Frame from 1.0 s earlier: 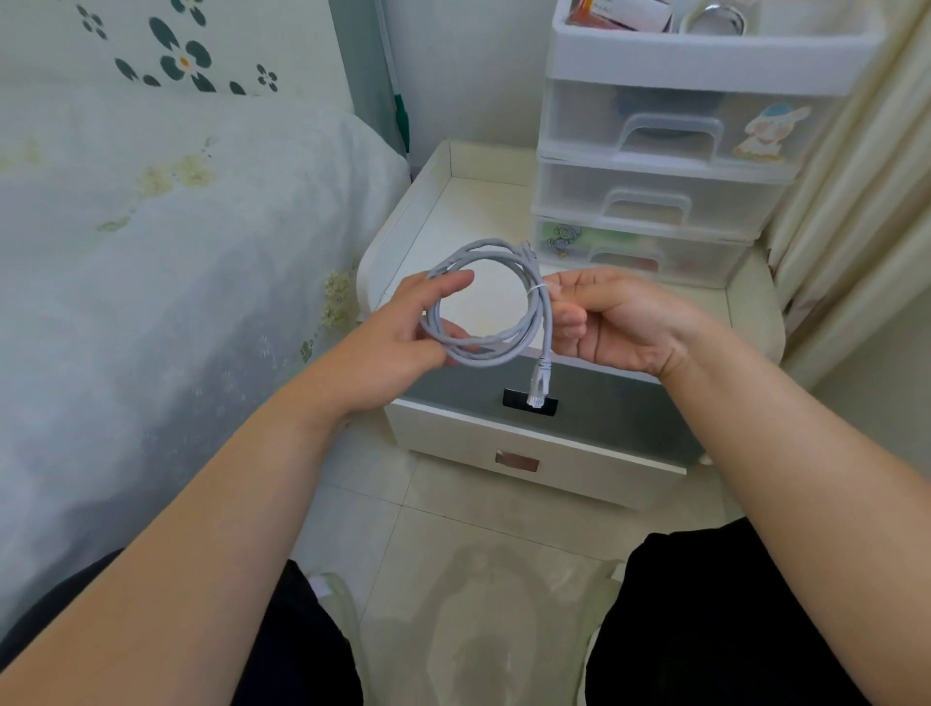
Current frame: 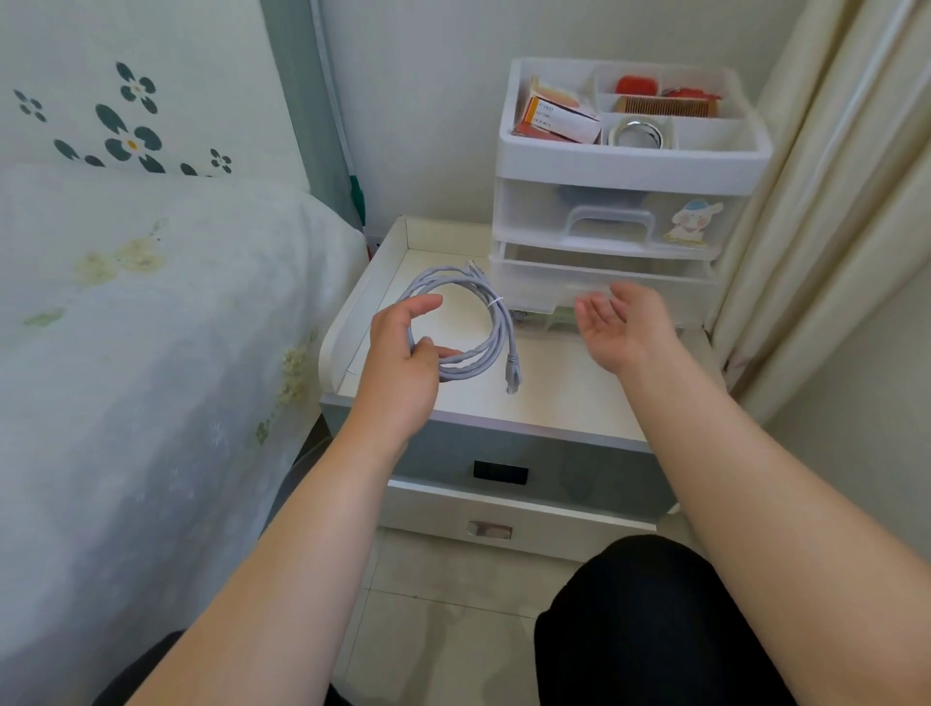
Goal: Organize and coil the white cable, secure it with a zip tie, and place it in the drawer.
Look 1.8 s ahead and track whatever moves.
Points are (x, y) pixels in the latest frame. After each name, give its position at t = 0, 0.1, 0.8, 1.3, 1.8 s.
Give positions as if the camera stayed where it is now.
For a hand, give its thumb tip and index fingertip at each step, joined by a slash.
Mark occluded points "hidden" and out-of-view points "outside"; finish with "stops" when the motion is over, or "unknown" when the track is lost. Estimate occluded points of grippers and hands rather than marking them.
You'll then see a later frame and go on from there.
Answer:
coiled gray-white network cable: (458, 323) (460, 321) (495, 306) (590, 230) (574, 270)
left hand: (421, 332)/(440, 293) (429, 332)/(442, 291) (470, 308)/(470, 278) (521, 302)/(523, 280) (510, 300)/(530, 299)
right hand: (602, 287)/(594, 292) (607, 294)/(597, 297) (511, 339)/(503, 313) (622, 228)/(618, 218) (566, 284)/(594, 302)

